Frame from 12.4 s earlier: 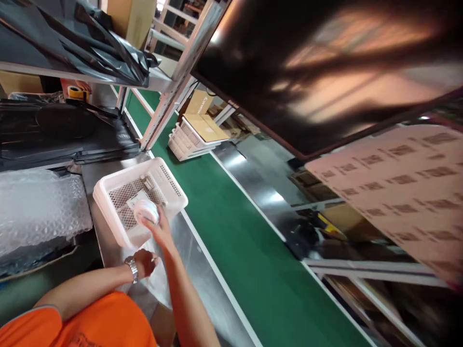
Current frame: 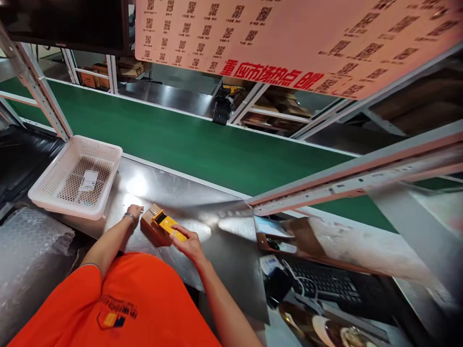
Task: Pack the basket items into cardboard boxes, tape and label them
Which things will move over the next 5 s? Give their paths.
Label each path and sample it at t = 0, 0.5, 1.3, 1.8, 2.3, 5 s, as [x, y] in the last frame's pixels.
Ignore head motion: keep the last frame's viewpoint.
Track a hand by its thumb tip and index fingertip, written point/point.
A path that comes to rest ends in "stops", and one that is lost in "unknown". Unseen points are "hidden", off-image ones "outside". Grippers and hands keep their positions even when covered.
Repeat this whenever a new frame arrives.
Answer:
small cardboard box: [154, 228] [154, 227] [163, 228] [164, 225] stops
yellow tape dispenser: [167, 226] [169, 224] [206, 265] [198, 237] [210, 241] [210, 241]
white shipping label: [89, 180] [89, 180] [89, 180] [89, 180] [89, 180] [95, 163]
left hand: [146, 206]/[143, 210] [146, 215]/[153, 203] [150, 224]/[159, 213] [150, 225]/[159, 212] [151, 230]/[156, 213] [96, 167]/[91, 168]
right hand: [170, 235]/[170, 229] [170, 235]/[171, 228] [208, 274]/[203, 264] [196, 245]/[196, 237] [165, 235]/[174, 212] [185, 247]/[185, 249]

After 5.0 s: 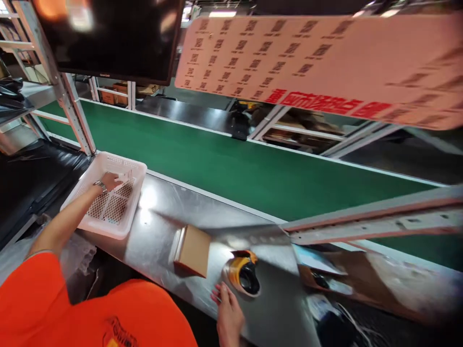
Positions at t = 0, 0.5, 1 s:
white shipping label: [120, 180] [232, 308] outside
left hand: [120, 184]/[115, 185] [239, 330]/[218, 326] unknown
right hand: [220, 281]/[218, 283] [233, 322]/[220, 324] outside

